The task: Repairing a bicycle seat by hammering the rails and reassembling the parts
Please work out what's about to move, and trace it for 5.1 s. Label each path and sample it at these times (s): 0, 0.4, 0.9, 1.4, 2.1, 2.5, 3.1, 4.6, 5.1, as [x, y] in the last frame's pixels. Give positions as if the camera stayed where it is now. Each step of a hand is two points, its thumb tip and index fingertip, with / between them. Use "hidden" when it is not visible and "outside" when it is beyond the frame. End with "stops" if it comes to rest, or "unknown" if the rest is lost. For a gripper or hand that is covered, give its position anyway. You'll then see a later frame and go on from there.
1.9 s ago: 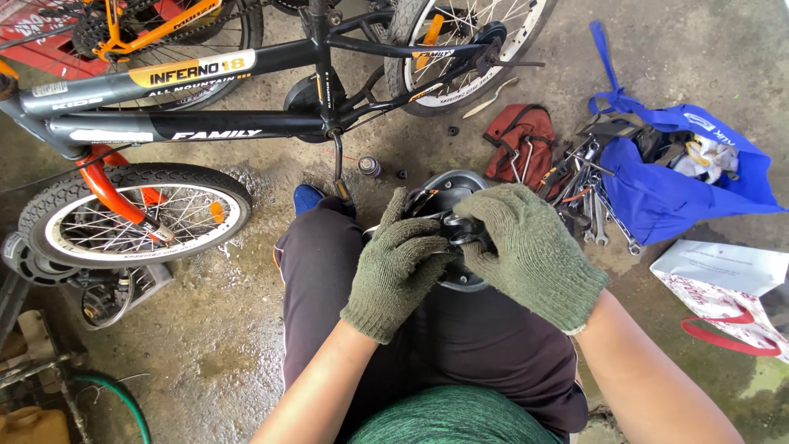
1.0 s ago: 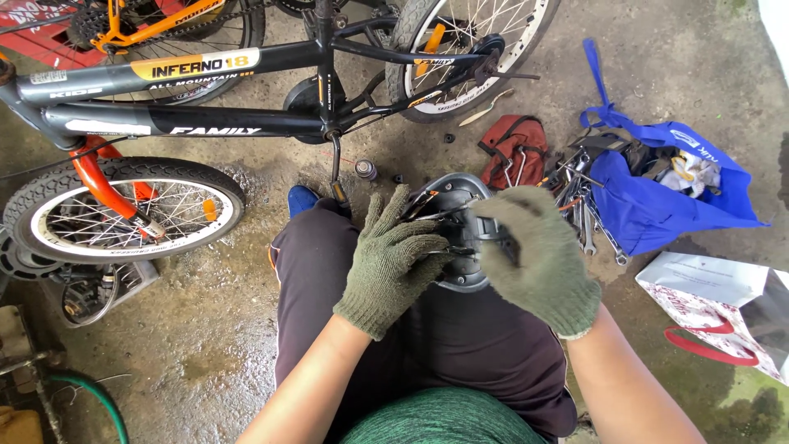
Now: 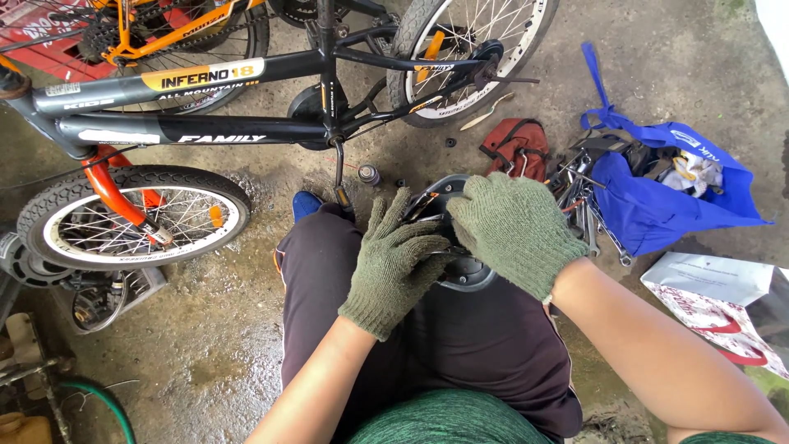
black metal seat clamp: [454, 227] [450, 226] [448, 225] [451, 229] [481, 215] [465, 230] [461, 230] [450, 234] [447, 233]
left hand: [449, 260]/[447, 246] [450, 261]/[452, 249] [449, 260]/[450, 245] [449, 254]/[445, 246] [442, 251]/[439, 241] [448, 253]/[444, 241] [446, 256]/[445, 242] [440, 265]/[430, 244] [443, 249]/[437, 228]
right hand: [460, 220]/[463, 205] [460, 213]/[461, 203] [455, 213]/[457, 202] [458, 219]/[465, 210] [477, 229]/[466, 192] [457, 245]/[453, 214] [467, 242]/[457, 205] [459, 248]/[448, 220] [459, 246]/[449, 219]

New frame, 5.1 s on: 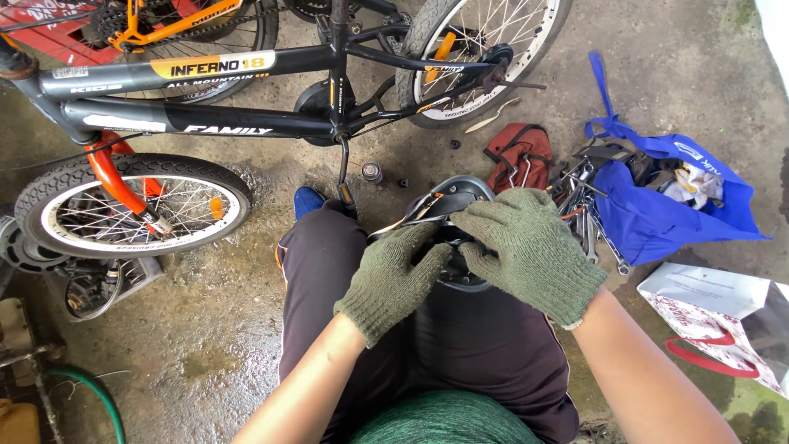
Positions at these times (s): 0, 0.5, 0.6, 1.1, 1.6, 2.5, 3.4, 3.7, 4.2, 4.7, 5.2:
black metal seat clamp: [454, 234] [457, 232] [457, 233] [455, 232] [458, 234] [468, 237] [469, 237] [471, 235] [470, 233] [467, 237] [500, 235]
left hand: [449, 251]/[443, 229] [452, 248]/[445, 231] [450, 248]/[442, 235] [447, 254]/[445, 236] [449, 261]/[446, 230] [453, 270]/[448, 247] [461, 268]/[447, 258] [457, 269]/[451, 251] [458, 274]/[459, 250] [448, 274]/[454, 255] [459, 277]/[461, 251]
right hand: [464, 248]/[456, 221] [463, 245]/[459, 209] [466, 242]/[461, 219] [462, 245]/[453, 217] [464, 244]/[456, 216] [465, 246]/[470, 217] [475, 250]/[469, 218] [480, 249]/[475, 211] [485, 247]/[478, 223] [478, 253]/[477, 214] [485, 244]/[491, 219]

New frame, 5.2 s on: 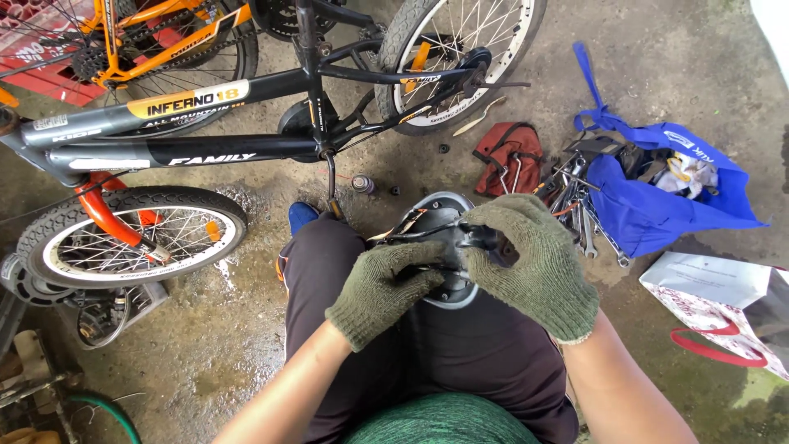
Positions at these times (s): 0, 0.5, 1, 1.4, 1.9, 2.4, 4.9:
bicycle saddle with grey underside: [428, 249] [434, 257] [397, 274] [369, 270] [361, 266] [360, 266] hidden
black metal seat clamp: [481, 238] [509, 268] hidden hidden hidden [421, 284] hidden
left hand: [444, 281]/[447, 255] [441, 283]/[445, 254] [420, 317]/[432, 283] [388, 308]/[401, 281] [382, 304]/[392, 281] [382, 308]/[391, 283] unknown
right hand: [468, 247]/[471, 223] [504, 262]/[483, 262] [432, 306]/[436, 279] [404, 301]/[405, 275] [387, 297]/[388, 281] [406, 296]/[400, 264] [404, 195]/[414, 195]

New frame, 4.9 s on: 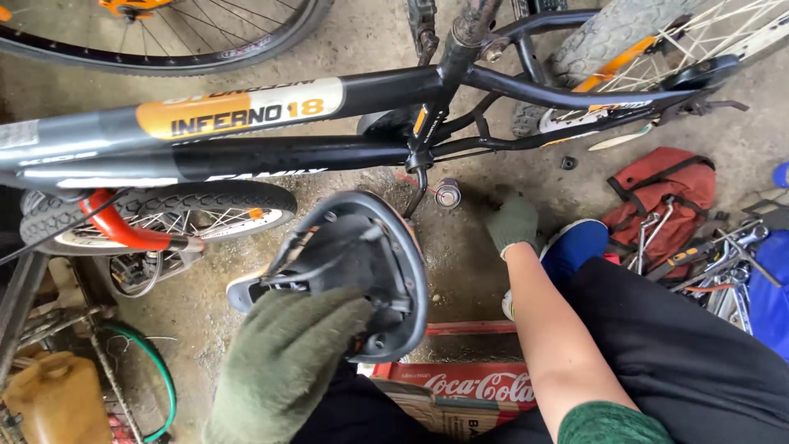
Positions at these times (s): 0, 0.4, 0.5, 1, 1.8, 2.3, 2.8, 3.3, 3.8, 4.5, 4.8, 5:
bicycle saddle with grey underside: hidden [351, 380] [342, 391] [343, 316] [374, 291] [438, 428] outside outside outside outside outside outside
black metal seat clamp: hidden [511, 175] [505, 190] [458, 300] [434, 284] outside outside outside outside outside outside outside
right hand: [489, 209]/[501, 210] [497, 173]/[502, 169] [493, 200]/[502, 204] [430, 309]/[440, 292] [438, 308]/[433, 268] outside outside outside outside outside outside outside

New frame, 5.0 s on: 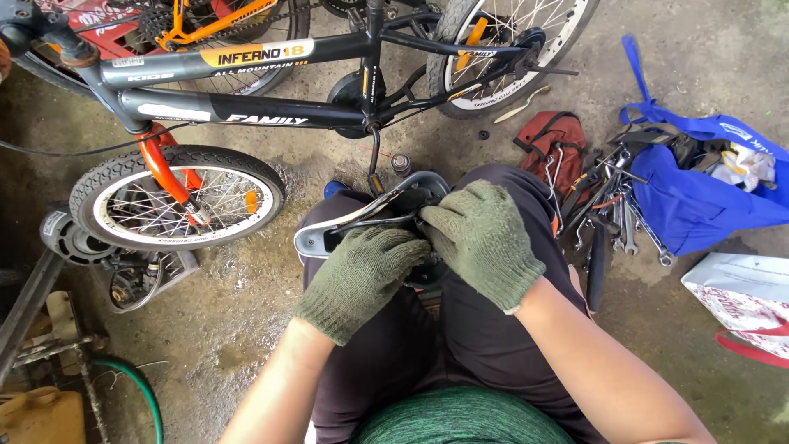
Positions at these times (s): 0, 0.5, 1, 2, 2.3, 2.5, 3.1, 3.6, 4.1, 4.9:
bicycle saddle with grey underside: [385, 228] [403, 230] [425, 232] [441, 228] stops
black metal seat clamp: [424, 228] [438, 229] [454, 231] [465, 228] stops
left hand: [416, 279]/[423, 248] [432, 278]/[446, 253] [456, 268]/[465, 253] [467, 256]/[473, 243] [468, 259]/[474, 243] [471, 264]/[473, 241] [465, 261]/[474, 246] [463, 251]/[472, 244] [461, 262]/[473, 246] [461, 260]/[471, 245]
right hand: [434, 231]/[425, 212] [442, 220]/[439, 200] [457, 219]/[448, 210] [470, 218]/[463, 209] [471, 220]/[463, 207] [474, 222]/[461, 209] stops

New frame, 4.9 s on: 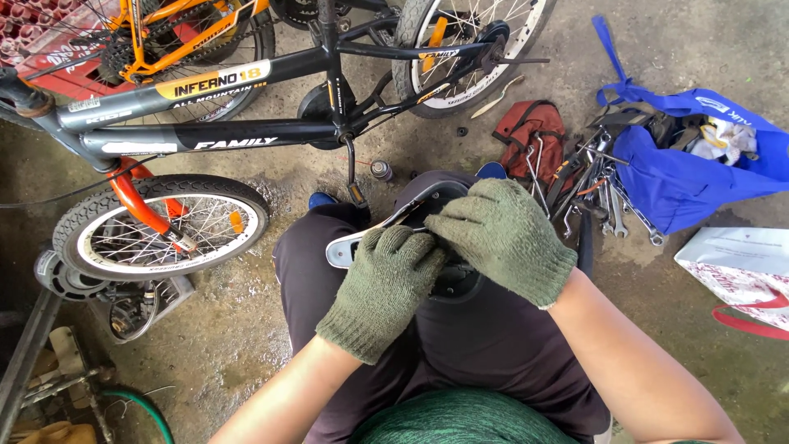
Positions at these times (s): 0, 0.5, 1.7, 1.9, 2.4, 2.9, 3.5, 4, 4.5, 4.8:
black metal seat clamp: [438, 239] [436, 236] [441, 244] [438, 243] [439, 229] stops
left hand: [434, 268]/[442, 251] [427, 271]/[449, 253] [426, 263]/[439, 225] [427, 273]/[441, 213] [428, 269]/[448, 239] [441, 260]/[452, 247] [436, 258]/[446, 249] [450, 264]/[462, 241] stops
right hand: [443, 234]/[429, 217] [442, 233]/[432, 216] [443, 227]/[446, 217] [442, 225]/[444, 218] [447, 219]/[434, 209] [445, 222]/[433, 208] [450, 222]/[439, 204] stops

